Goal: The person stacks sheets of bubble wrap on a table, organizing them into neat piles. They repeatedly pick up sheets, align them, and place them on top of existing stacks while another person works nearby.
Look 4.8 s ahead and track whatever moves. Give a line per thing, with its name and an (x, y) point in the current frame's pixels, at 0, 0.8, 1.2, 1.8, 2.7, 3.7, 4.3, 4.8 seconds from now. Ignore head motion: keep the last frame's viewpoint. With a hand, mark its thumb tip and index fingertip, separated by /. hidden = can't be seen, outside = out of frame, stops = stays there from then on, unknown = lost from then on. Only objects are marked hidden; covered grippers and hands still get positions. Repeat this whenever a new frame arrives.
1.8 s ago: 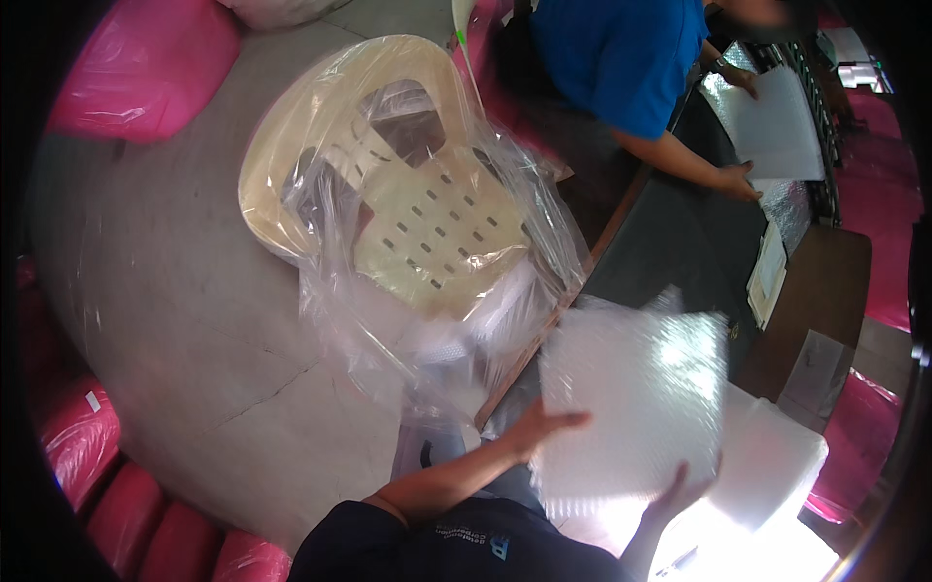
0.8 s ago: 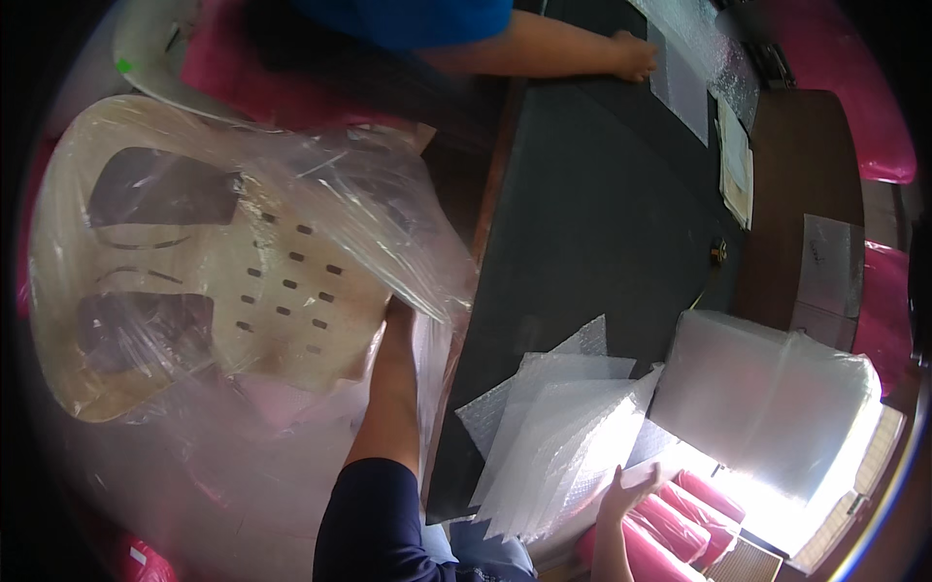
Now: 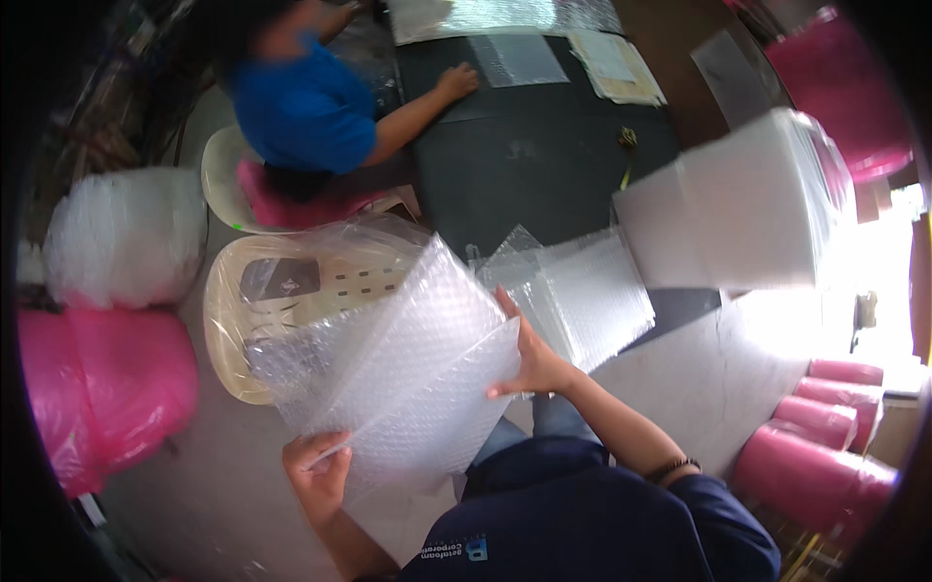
stack of bubble wrap sheets: (585, 298) (581, 292) (544, 330) (525, 330) (516, 347) (535, 336) (511, 338) (514, 329)
left hand: (340, 441)/(333, 426) (568, 339)/(540, 345) (533, 372)/(502, 351) (508, 348)/(449, 354) (482, 381)/(462, 358) (498, 375)/(493, 355) (492, 367)/(441, 360) (491, 368)/(468, 357)
right hand: (494, 379)/(512, 292) (672, 307)/(673, 295) (590, 256)/(606, 228) (590, 208)/(586, 195) (617, 174)/(610, 167) (615, 274)/(609, 272) (599, 301)/(623, 271) (573, 345)/(574, 342)

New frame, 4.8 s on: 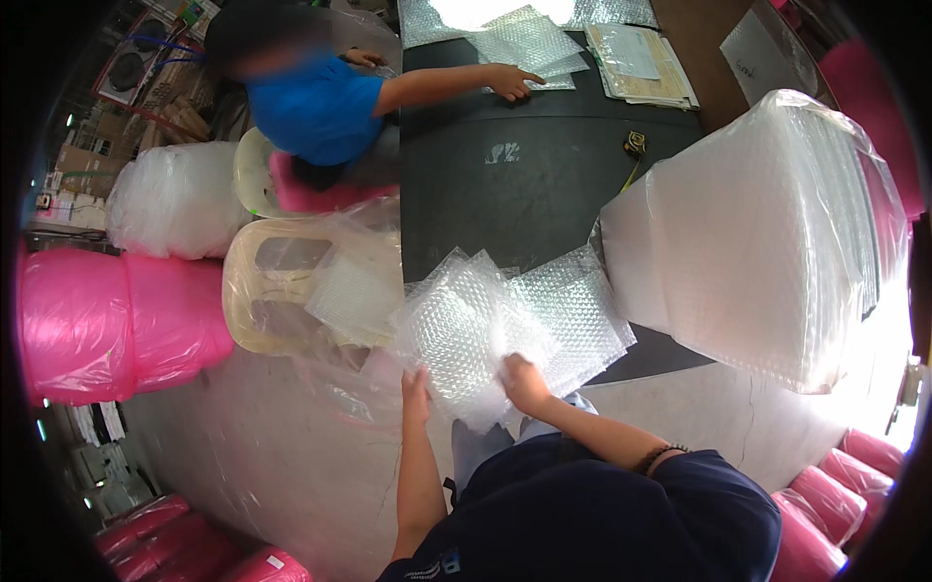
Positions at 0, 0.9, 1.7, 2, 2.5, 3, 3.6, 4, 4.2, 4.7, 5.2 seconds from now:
stack of bubble wrap sheets: (466, 338) (467, 334) (476, 326) (473, 335) (465, 336) (467, 329) (535, 244) (446, 317) (468, 335) (472, 330) (476, 325)
left hand: (430, 369)/(419, 355) (435, 360)/(424, 346) (436, 356)/(432, 342) (444, 356)/(427, 343) (442, 358)/(427, 345) (444, 354)/(399, 334) (473, 258)/(471, 238) (419, 349)/(397, 338) (451, 359)/(422, 352) (444, 360)/(431, 346) (444, 355)/(444, 347)
right hand: (505, 367)/(511, 364) (486, 377)/(481, 348) (503, 361)/(516, 346) (572, 358)/(606, 327) (586, 339)/(593, 320) (524, 338)/(544, 280) (560, 256)/(579, 228) (583, 311)/(596, 315) (599, 297)/(608, 292) (559, 335)/(569, 326) (599, 310)/(589, 285)

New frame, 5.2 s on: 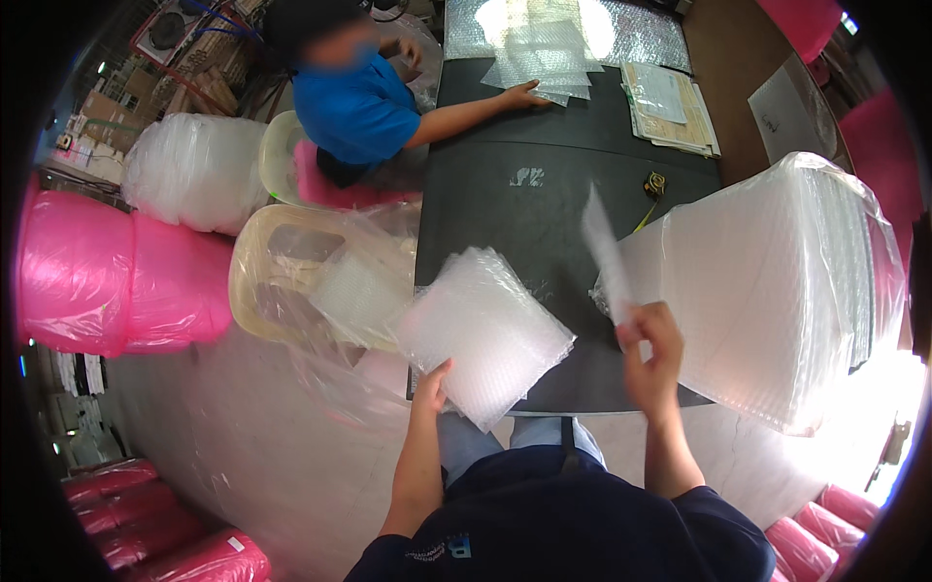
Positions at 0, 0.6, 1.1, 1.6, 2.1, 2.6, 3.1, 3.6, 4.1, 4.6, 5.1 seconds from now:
stack of bubble wrap sheets: (484, 335) (533, 326) (561, 326) (561, 318) (561, 317) (577, 326) (453, 265) (438, 275) (441, 283) (430, 292) (448, 260)
yellow and black tape measure: (654, 183) (654, 183) (654, 183) (654, 183) (654, 183) (654, 183) (645, 173) (636, 164) (599, 115) (579, 139) (583, 138)
left hand: (448, 359)/(448, 351) (497, 380)/(475, 343) (501, 346)/(503, 333) (493, 331)/(502, 322) (497, 335)/(506, 324) (535, 361)/(526, 328) (433, 325)/(421, 309) (413, 332)/(426, 332) (410, 340)/(426, 337) (408, 343)/(420, 337) (422, 323)/(430, 304)
right hand: (614, 338)/(610, 313) (587, 340)/(598, 291) (598, 369)/(635, 352) (559, 381)/(561, 341) (565, 372)/(556, 345) (578, 357)/(556, 335) (650, 160)/(676, 164) (626, 171)/(646, 169) (591, 121)/(609, 112) (596, 162)/(611, 146) (617, 340)/(631, 317)

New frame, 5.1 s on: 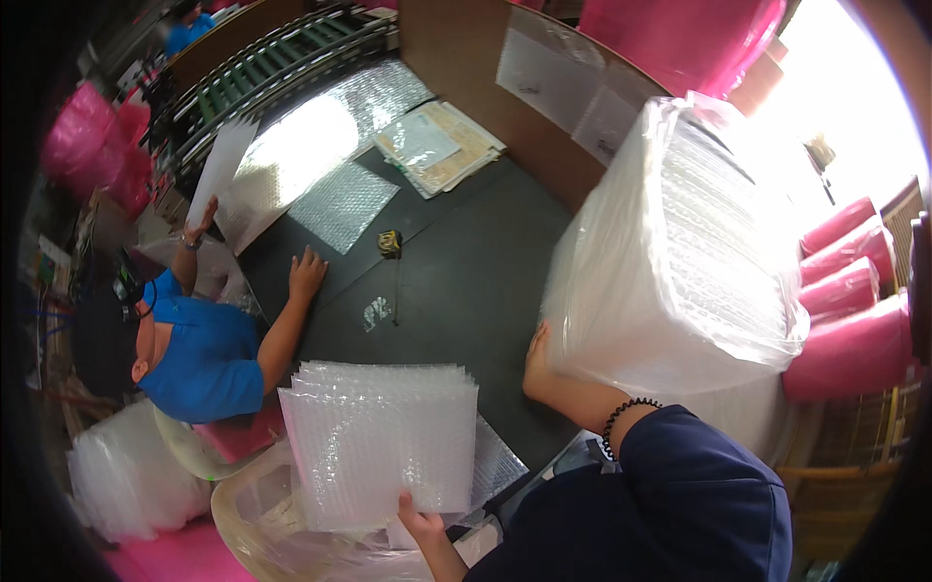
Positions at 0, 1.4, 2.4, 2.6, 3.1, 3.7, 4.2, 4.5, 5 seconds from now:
stack of bubble wrap sheets: (383, 441) (482, 235) (523, 207) stops
black and yellow utility knife: hidden (900, 193) (544, 188) (532, 183) (537, 192) stops
bubble wrap sheet: (495, 463) (495, 463) (495, 463) (495, 463) (458, 459) (437, 387) (452, 434) stops
bubble wrap sheet: (401, 456) (401, 456) (401, 456) (401, 456) (401, 456) (447, 467) (471, 438) stops
small stack of bubble wrap sheets: (342, 490) (342, 490) (342, 490) (342, 490) (342, 490) (342, 490) (350, 476) (332, 472) (328, 478)
left hand: (410, 496)/(401, 475) (477, 275)/(461, 267) (522, 215)/(483, 226) (515, 218)/(480, 229) (441, 487)/(425, 521) (449, 474)/(428, 479) (379, 492)/(392, 483) (355, 486)/(356, 488) (364, 484)/(355, 485)

